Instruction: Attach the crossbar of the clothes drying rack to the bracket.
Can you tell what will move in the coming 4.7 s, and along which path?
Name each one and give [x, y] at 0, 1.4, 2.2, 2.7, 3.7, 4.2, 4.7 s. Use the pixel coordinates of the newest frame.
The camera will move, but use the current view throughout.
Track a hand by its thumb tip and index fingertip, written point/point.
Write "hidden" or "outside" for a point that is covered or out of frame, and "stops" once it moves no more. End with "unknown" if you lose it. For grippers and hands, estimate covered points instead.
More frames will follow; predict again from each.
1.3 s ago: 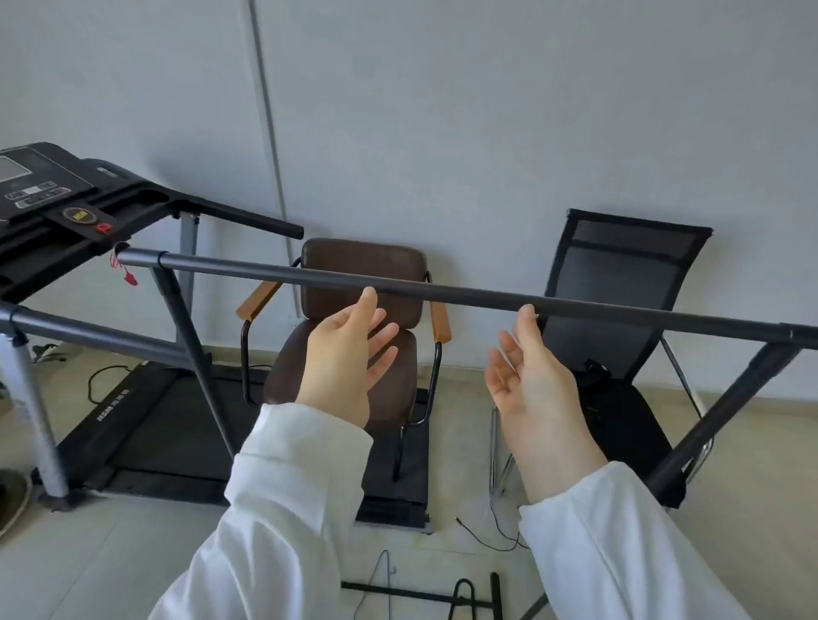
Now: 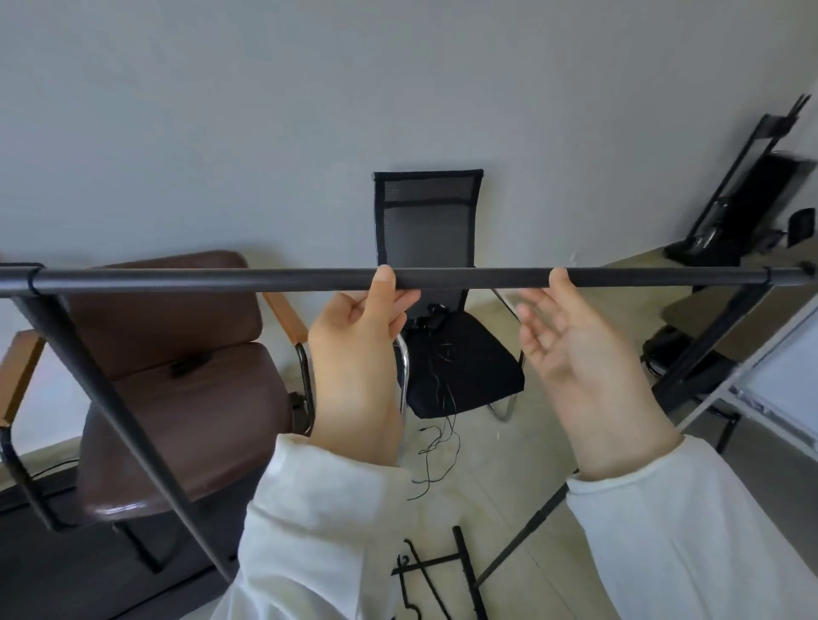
black clothes drying rack: [428, 277] outside hidden hidden hidden hidden hidden
left hand: [381, 268]/[401, 285] outside unknown

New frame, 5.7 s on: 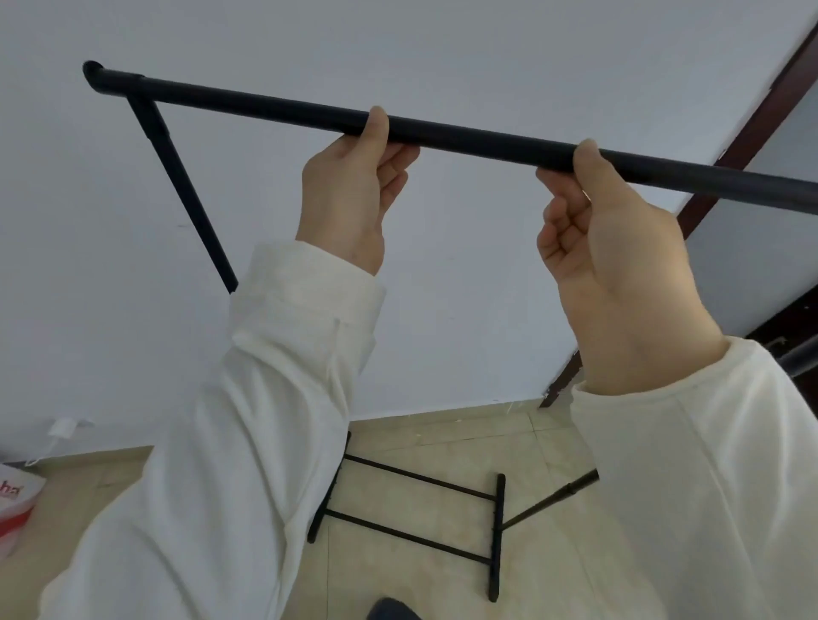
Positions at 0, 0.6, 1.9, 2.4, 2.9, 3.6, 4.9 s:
black clothes drying rack: [454, 138] [478, 126] [452, 168] [492, 192] [672, 247] [581, 216] hidden
left hand: [379, 109]/[401, 118] [420, 103]/[439, 108] [379, 138]/[401, 148] [423, 172]/[450, 181] outside outside unknown
right hand: [582, 146]/[561, 161] [602, 139]/[588, 152] [559, 182]/[540, 195] [578, 218]/[564, 227] outside [813, 437]/outside unknown

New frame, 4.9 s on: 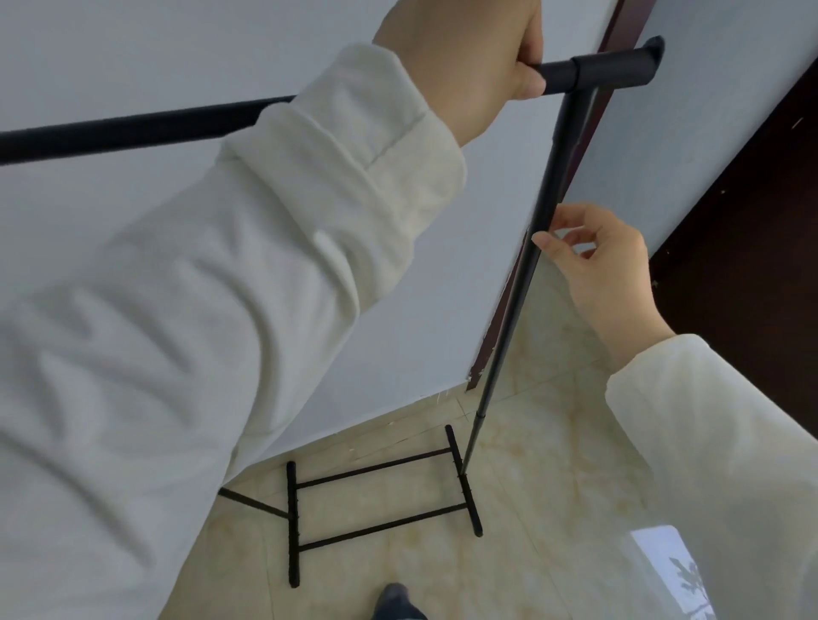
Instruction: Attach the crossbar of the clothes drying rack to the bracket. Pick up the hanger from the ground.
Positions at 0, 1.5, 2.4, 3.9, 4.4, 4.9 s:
black clothes drying rack: hidden hidden [387, 134] [372, 475] stops

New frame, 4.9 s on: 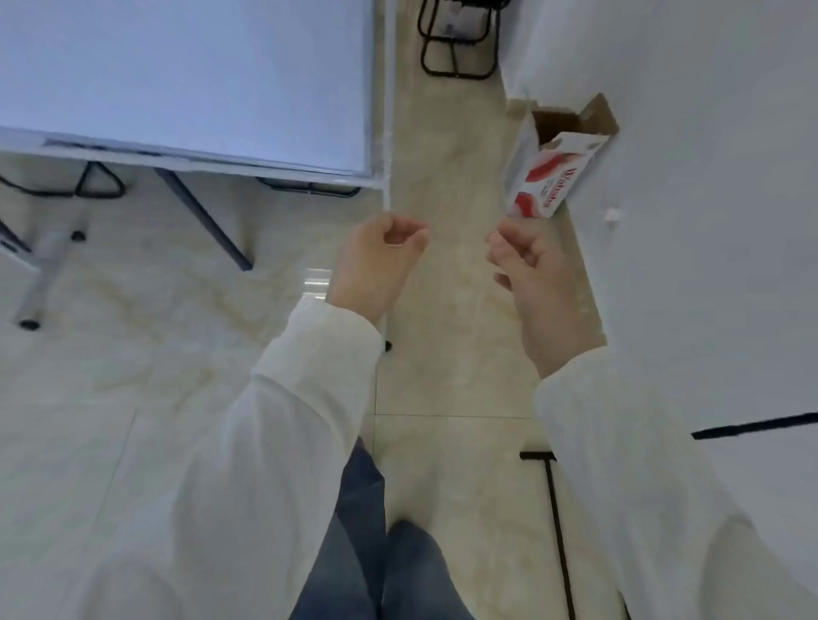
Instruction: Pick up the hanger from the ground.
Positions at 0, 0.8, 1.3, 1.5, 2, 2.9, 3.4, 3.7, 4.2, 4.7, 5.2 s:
left hand: [428, 228]/[432, 223] outside outside unknown
right hand: [489, 235]/[491, 226] outside outside outside outside outside outside outside outside outside outside

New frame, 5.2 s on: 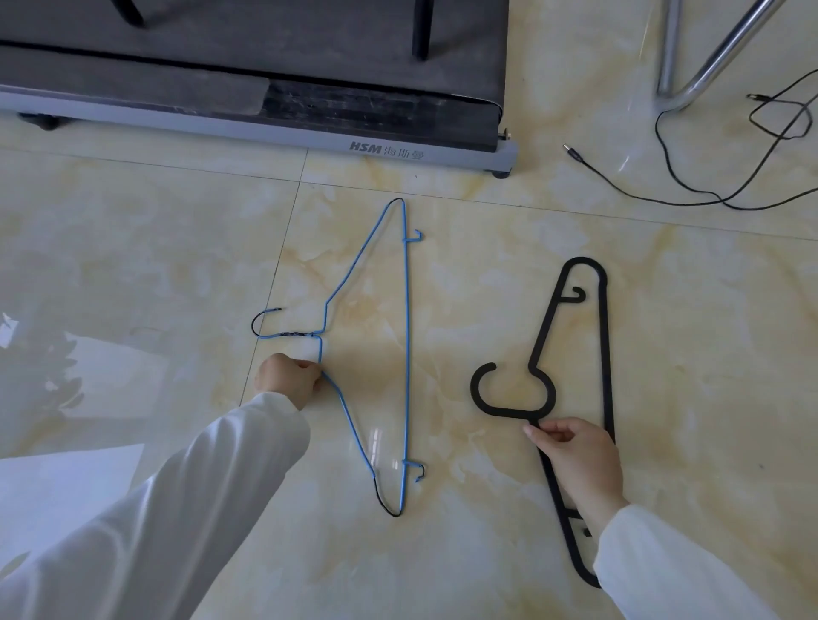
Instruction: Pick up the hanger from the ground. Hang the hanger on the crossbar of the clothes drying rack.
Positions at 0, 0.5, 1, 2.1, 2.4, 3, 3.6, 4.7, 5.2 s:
blue wire hanger: [366, 352] [368, 351] [397, 323] [497, 292] hidden hidden hidden hidden hidden
black plastic hanger: [573, 412] [558, 400] [512, 347] [501, 312] outside hidden hidden hidden hidden
left hand: [313, 371]/[319, 385] [321, 364]/[326, 374] [366, 332]/[374, 331] [500, 268]/[508, 272] [777, 107]/outside unknown
right hand: [524, 423]/[534, 424] [512, 407]/[522, 407] [494, 347]/[500, 344] [495, 274]/[502, 274] outside unknown

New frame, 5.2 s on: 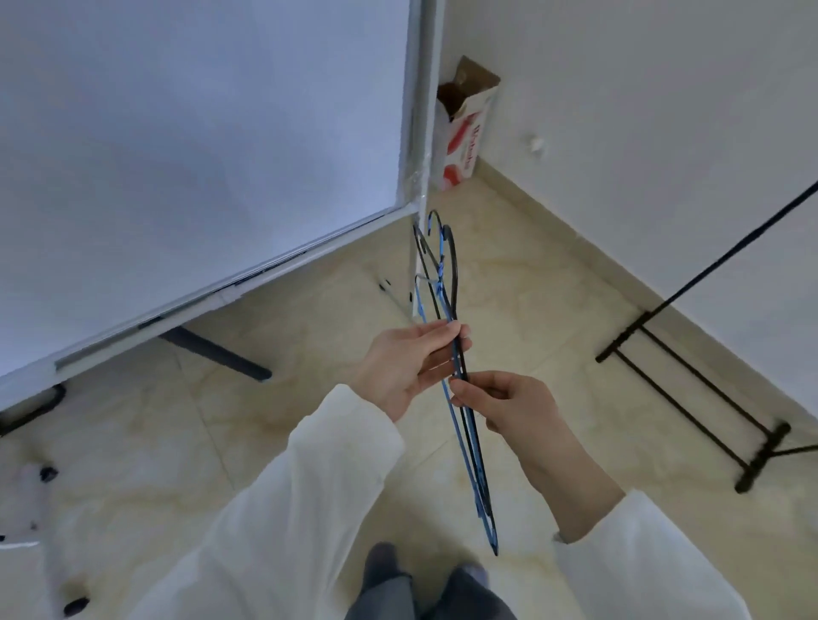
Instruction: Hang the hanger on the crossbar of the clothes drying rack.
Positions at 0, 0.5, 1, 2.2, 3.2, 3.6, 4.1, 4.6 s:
blue wire hanger: [454, 377] [699, 299] outside outside outside outside outside outside
black plastic hanger: [461, 373] [713, 291] outside outside outside outside outside outside
left hand: [461, 325]/[464, 324] [725, 249]/[720, 252] outside outside outside outside outside outside
right hand: [448, 381]/[449, 383] [703, 289]/[701, 294] outside outside outside outside outside outside

